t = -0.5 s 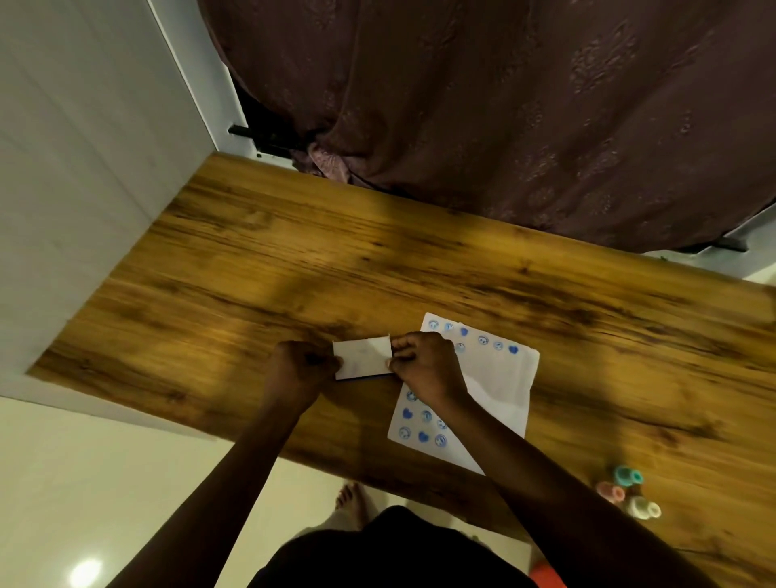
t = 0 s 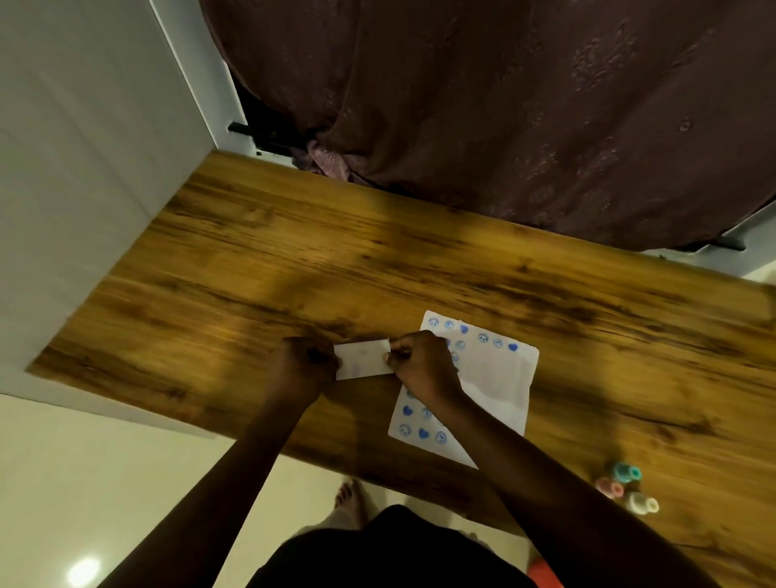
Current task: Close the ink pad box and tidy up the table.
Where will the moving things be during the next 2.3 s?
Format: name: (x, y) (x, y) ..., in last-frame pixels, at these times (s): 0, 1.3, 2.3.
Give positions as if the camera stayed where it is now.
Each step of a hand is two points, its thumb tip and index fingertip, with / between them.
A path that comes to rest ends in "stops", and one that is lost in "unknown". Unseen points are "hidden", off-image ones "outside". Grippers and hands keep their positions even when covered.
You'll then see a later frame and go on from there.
small white ink pad box: (363, 359) (545, 353) (590, 403)
left hand: (341, 361)/(336, 361) (515, 346)/(511, 336) (567, 393)/(564, 382)
right hand: (388, 351)/(389, 345) (572, 365)/(581, 360) (613, 413)/(622, 411)

